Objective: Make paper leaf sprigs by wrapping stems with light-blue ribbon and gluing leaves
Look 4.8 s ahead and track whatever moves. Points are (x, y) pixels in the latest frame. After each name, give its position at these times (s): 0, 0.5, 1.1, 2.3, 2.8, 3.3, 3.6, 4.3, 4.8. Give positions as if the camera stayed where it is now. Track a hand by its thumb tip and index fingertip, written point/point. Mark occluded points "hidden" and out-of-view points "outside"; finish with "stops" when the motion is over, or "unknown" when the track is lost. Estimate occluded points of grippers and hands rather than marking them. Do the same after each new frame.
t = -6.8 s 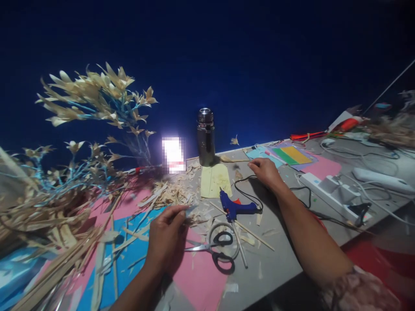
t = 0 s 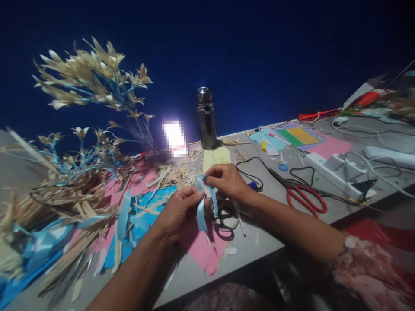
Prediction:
black-handled scissors: (222, 223) (222, 223) (222, 223) (222, 223) (218, 219) (216, 215) (230, 217) (233, 207) (232, 209)
light-blue ribbon strip: (204, 200) (204, 197) (205, 197) (206, 191) (194, 183) (163, 190) (179, 188) (200, 200) (207, 208)
left hand: (210, 193)/(204, 200) (205, 194)/(202, 202) (209, 197)/(203, 204) (208, 197)/(202, 202) (202, 192)/(194, 195) (175, 198)/(177, 200) (184, 194)/(189, 195) (195, 216)/(190, 216) (200, 229)/(194, 228)
right hand: (205, 181)/(204, 181) (202, 185)/(202, 182) (206, 180)/(206, 179) (222, 179)/(219, 175) (232, 228)/(230, 230) (223, 220)/(226, 225) (226, 227)/(222, 233) (254, 213)/(240, 230) (258, 203)/(229, 242)

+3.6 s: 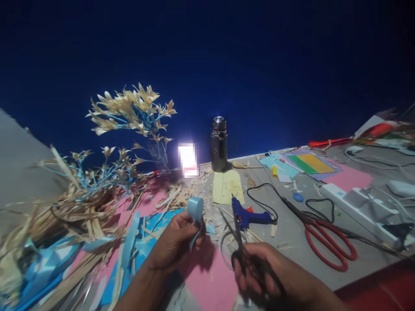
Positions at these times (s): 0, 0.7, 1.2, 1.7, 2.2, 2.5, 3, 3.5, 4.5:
black-handled scissors: (245, 255) (251, 244) (250, 246) (285, 231) (291, 240) (293, 248) (283, 233) stops
light-blue ribbon strip: (195, 216) (215, 231) (222, 242) (214, 240) (219, 220) (222, 223) (229, 230) (235, 241) (214, 219)
left hand: (202, 225)/(204, 224) (210, 251)/(202, 249) (216, 268)/(207, 266) (226, 250)/(219, 250) (224, 232)/(216, 235) (227, 234)/(221, 233) (230, 241)/(231, 237) (213, 239)/(221, 226) (212, 226)/(212, 224)
right hand: (244, 270)/(238, 275) (278, 258)/(260, 275) (282, 245)/(249, 290) (285, 238)/(285, 240) (298, 254)/(299, 241) (308, 259)/(308, 252) (290, 237)/(290, 224) (253, 223)/(233, 222) (214, 226)/(221, 240)

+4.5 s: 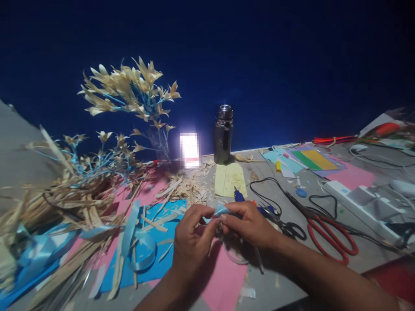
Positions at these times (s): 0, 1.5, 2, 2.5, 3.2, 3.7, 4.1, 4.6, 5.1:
light-blue ribbon strip: (219, 212) (213, 211) (213, 210) (211, 217) (219, 209) (196, 201) (204, 211) (212, 214) (212, 206)
light-blue ribbon piece: hidden hidden hidden hidden hidden (240, 167) (260, 167) stops
right hand: (218, 218)/(226, 233) (221, 220)/(224, 229) (221, 220)/(221, 226) (219, 223)/(225, 235) (223, 220)/(225, 234) (249, 172)/(242, 182) (271, 155)/(272, 151) (215, 219)/(216, 217) (219, 209)/(219, 215)

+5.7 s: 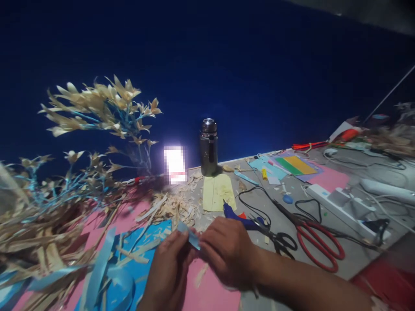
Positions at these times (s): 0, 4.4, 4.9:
light-blue ribbon strip: (190, 236) hidden (196, 253)
thin stem with a pale husk flower: (245, 170) (231, 178) (201, 245)
right hand: (207, 236)/(208, 242) (232, 181)/(233, 184) (202, 247)/(204, 246)

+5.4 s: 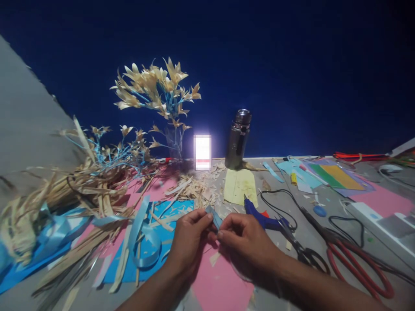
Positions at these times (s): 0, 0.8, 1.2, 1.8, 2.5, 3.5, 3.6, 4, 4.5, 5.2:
light-blue ribbon strip: (216, 220) (216, 217) (216, 218) (215, 214) (229, 245) (218, 245) (222, 246) (225, 246) (223, 235) (224, 234)
thin stem with a pale husk flower: (217, 233) (218, 231) (218, 232) (223, 237) (224, 242) (223, 237) (223, 237) (224, 238) (218, 231) (219, 226)
left hand: (217, 215)/(212, 224) (218, 214)/(212, 225) (215, 213)/(211, 225) (222, 219)/(214, 222) (232, 226)/(225, 223) (230, 223)/(222, 220) (232, 225)/(222, 220) (228, 222)/(220, 220) (225, 221)/(219, 224) (225, 219)/(215, 221)
right hand: (218, 236)/(223, 239) (216, 236)/(222, 240) (214, 238)/(221, 242) (220, 228)/(224, 234) (224, 218)/(229, 220) (218, 225)/(228, 224) (217, 226)/(228, 225) (219, 226)/(228, 225) (259, 194)/(258, 200) (270, 229)/(267, 219)

